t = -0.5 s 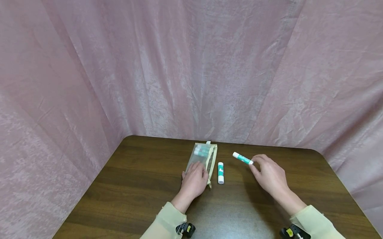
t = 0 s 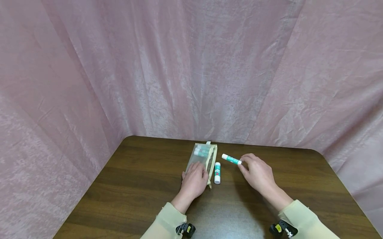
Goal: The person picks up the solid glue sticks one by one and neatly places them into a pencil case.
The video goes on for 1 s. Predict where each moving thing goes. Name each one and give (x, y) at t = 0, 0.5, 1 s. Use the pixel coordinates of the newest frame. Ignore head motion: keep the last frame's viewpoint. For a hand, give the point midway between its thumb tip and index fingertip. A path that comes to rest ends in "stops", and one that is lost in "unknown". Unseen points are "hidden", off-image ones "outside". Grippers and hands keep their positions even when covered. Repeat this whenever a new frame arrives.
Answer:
green and white glue stick: (232, 159) (222, 161) (214, 161)
right hand: (237, 164) (228, 163) (220, 163)

